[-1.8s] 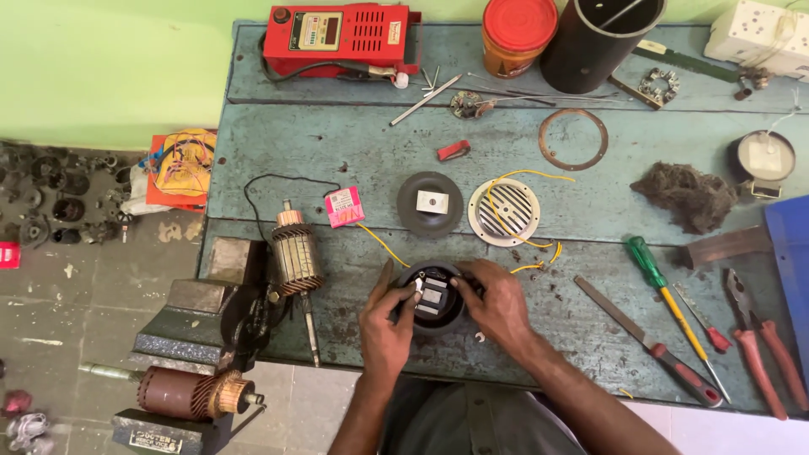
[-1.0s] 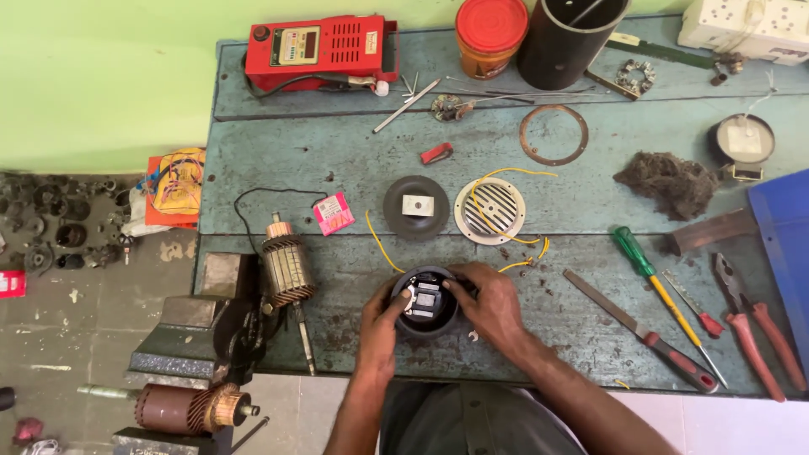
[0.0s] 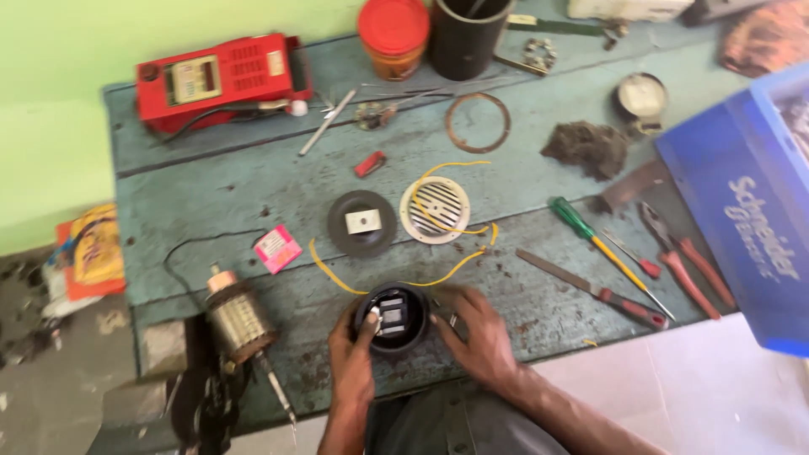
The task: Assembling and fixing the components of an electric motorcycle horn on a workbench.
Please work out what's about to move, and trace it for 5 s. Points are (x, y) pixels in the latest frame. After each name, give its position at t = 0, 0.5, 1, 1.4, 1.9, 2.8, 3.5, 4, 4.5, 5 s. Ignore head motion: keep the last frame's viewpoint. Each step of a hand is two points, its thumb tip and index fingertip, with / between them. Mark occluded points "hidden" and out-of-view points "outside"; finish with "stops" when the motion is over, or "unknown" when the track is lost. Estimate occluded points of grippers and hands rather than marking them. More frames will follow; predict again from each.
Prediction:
black round horn housing with yellow wires: (392, 317) (270, 327) (371, 412) (403, 435) (419, 404) (426, 411) (453, 406) (457, 403) (454, 404) (446, 392)
left hand: (375, 314)/(373, 298) (251, 341)/(241, 320) (348, 432)/(335, 405) (385, 452)/(368, 424) (395, 412)/(384, 383) (412, 399)/(410, 371) (438, 395)/(432, 367) (443, 395)/(437, 367) (440, 397)/(435, 368) (428, 389)/(422, 364)
right hand: (439, 320)/(439, 300) (488, 366)/(486, 355) (481, 309)/(478, 298) (468, 317)/(467, 302) (510, 334)/(508, 322) (436, 400)/(421, 386) (452, 397)/(448, 384) (457, 390)/(450, 377) (456, 392)/(450, 378) (483, 379)/(477, 364)

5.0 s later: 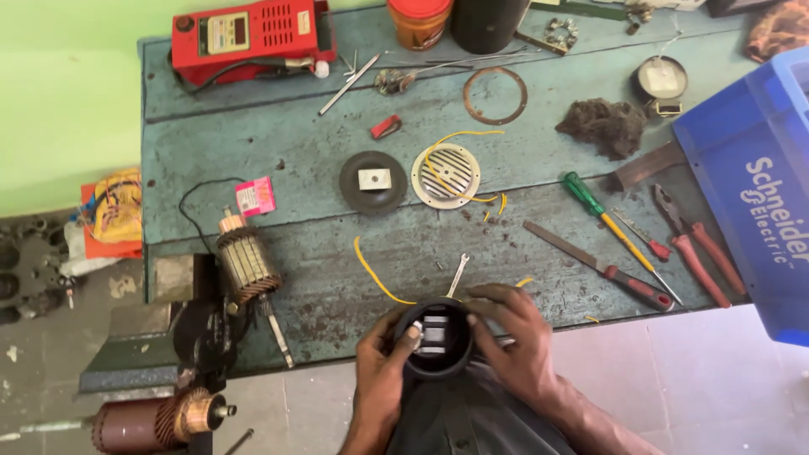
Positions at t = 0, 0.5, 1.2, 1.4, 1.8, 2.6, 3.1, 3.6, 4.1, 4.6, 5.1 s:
black round horn housing with yellow wires: (436, 337) (423, 349) (443, 342) (446, 339) (444, 334) (452, 328) (454, 331) (455, 337) (456, 340) (456, 341) (450, 344)
green-handled screwdriver with yellow shaft: (613, 229) (613, 229) (604, 218) (608, 209) (631, 280) (583, 318) (581, 312) (585, 311) (574, 319) (546, 325) (474, 329)
left hand: (419, 331)/(416, 311) (407, 329)/(405, 312) (423, 320)/(422, 305) (427, 321)/(428, 307) (423, 318)/(427, 306) (432, 316)/(430, 301) (434, 317)/(433, 303) (435, 323)/(432, 308) (437, 325)/(433, 310) (439, 325)/(435, 310) (433, 330)/(434, 310)
right hand: (472, 321)/(468, 304) (513, 297)/(512, 282) (640, 254)/(640, 249) (643, 249)/(641, 242) (559, 314)/(573, 291) (513, 317)/(527, 306) (512, 314)/(528, 305) (513, 318)/(527, 306) (510, 320)/(518, 311) (502, 325)/(505, 311) (478, 336)/(478, 313)

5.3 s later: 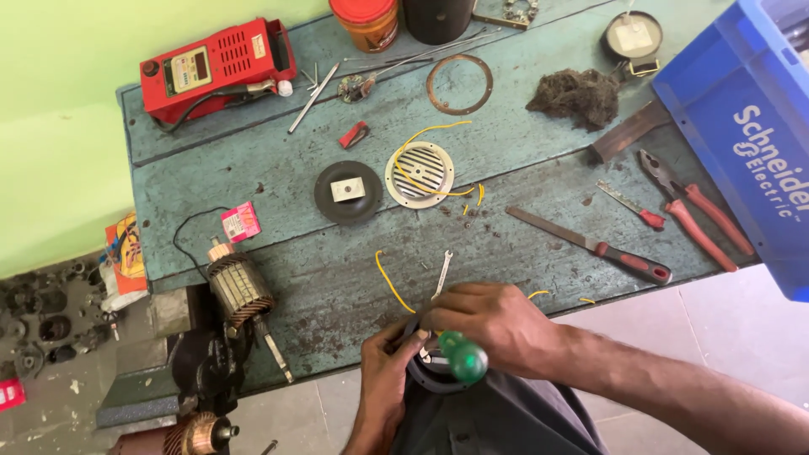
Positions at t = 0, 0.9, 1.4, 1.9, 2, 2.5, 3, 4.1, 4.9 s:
black round horn housing with yellow wires: (442, 350) (439, 329) (438, 327) (439, 327) (439, 327) (452, 322) (455, 312) stops
green-handled screwdriver with yellow shaft: (445, 341) (524, 342) (512, 346) (510, 346) (509, 345) (548, 333) (578, 316) (554, 310) (540, 343)
left hand: (423, 335)/(425, 320) (411, 336)/(405, 312) (401, 311)/(389, 303) (398, 313)/(395, 304) (394, 317)/(394, 306) (420, 306)/(422, 304) (427, 295)/(430, 295) (445, 298)/(442, 286) (459, 305)/(445, 292)
right hand: (447, 344)/(433, 322) (489, 343)/(481, 331) (481, 346)/(470, 334) (480, 344)/(468, 333) (480, 345)/(469, 334) (517, 338)/(507, 329) (545, 319)/(535, 310) (520, 315)/(510, 309) (507, 338)/(502, 324)

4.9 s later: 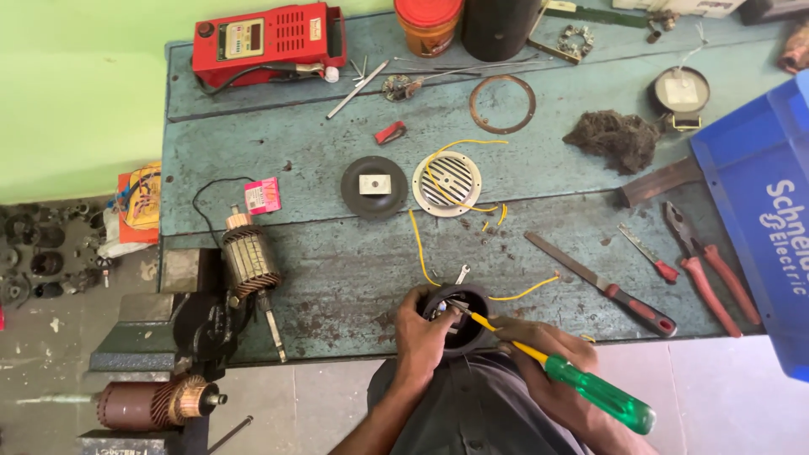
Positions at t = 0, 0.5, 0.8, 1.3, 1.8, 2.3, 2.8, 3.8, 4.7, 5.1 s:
green-handled screwdriver with yellow shaft: (537, 356) (529, 371) (522, 369) (511, 357) (513, 349) (508, 362) (499, 376) (477, 385) (531, 354) (526, 359)
left hand: (458, 308)/(446, 294) (456, 302)/(445, 292) (454, 302)/(446, 292) (455, 300)/(441, 290) (456, 299)/(442, 288) (454, 298)/(440, 289) (453, 301)/(437, 288) (464, 305)/(442, 292) (441, 299)/(438, 284) (446, 301)/(444, 291)
right hand: (505, 347)/(503, 331) (501, 354)/(503, 342) (501, 355)/(497, 341) (493, 360)/(487, 331) (477, 339)/(481, 306) (478, 345)/(482, 332) (487, 368)/(462, 343) (469, 377)/(457, 348) (496, 337)/(489, 326) (496, 338)/(491, 327)

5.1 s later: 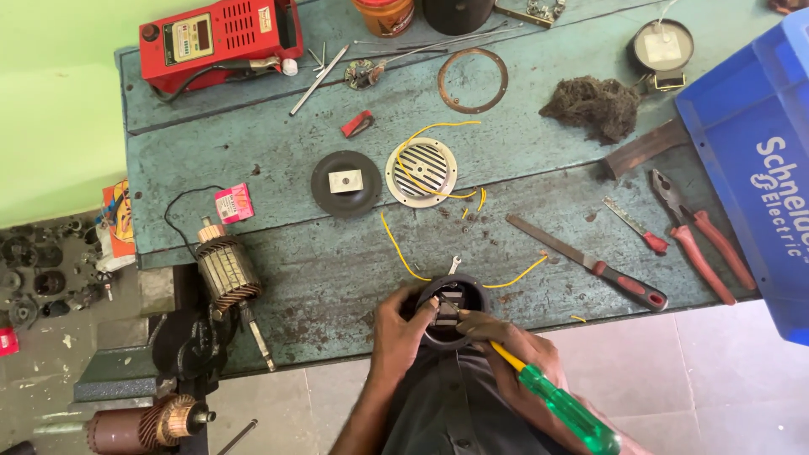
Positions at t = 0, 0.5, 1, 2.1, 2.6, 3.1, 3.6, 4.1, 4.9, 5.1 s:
green-handled screwdriver with yellow shaft: (514, 363) (527, 342) (521, 347) (528, 358) (523, 357) (528, 356) (532, 356) (522, 345) (519, 356) (526, 357)
left hand: (434, 302)/(432, 291) (441, 304)/(438, 293) (441, 306)/(438, 292) (412, 243)/(411, 233) (432, 226)/(426, 216) (430, 280)/(434, 279) (433, 278)/(440, 277) (450, 299)/(449, 283) (461, 312)/(455, 285) (464, 311)/(455, 285)
right hand: (483, 342)/(476, 332) (495, 331)/(491, 318) (483, 333)/(482, 319) (471, 317)/(476, 309) (470, 316)/(475, 309) (472, 320)/(479, 312) (479, 319)/(483, 309) (473, 317)/(475, 300) (478, 329)/(471, 304) (481, 327)/(476, 305)

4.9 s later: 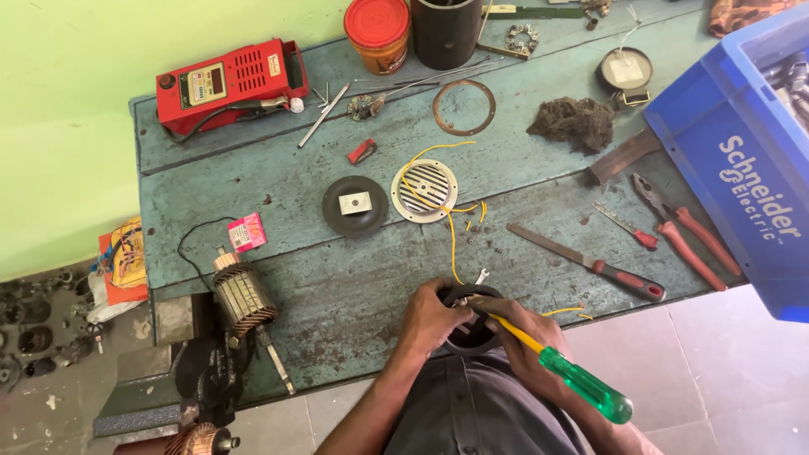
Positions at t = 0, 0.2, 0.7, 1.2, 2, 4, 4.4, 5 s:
black round horn housing with yellow wires: (471, 320) (471, 319) (474, 318) (476, 316) (474, 316) hidden hidden (407, 278)
green-handled screwdriver with yellow shaft: (535, 346) (541, 348) (537, 345) (542, 338) (533, 350) hidden (486, 305) (507, 322)
right hand: (492, 325)/(484, 302) (495, 324)/(489, 303) (499, 324)/(509, 306) (502, 323)/(503, 307) (494, 332)/(500, 311) (494, 278)/(488, 274) (480, 295)/(480, 255) (538, 350)/(547, 329)

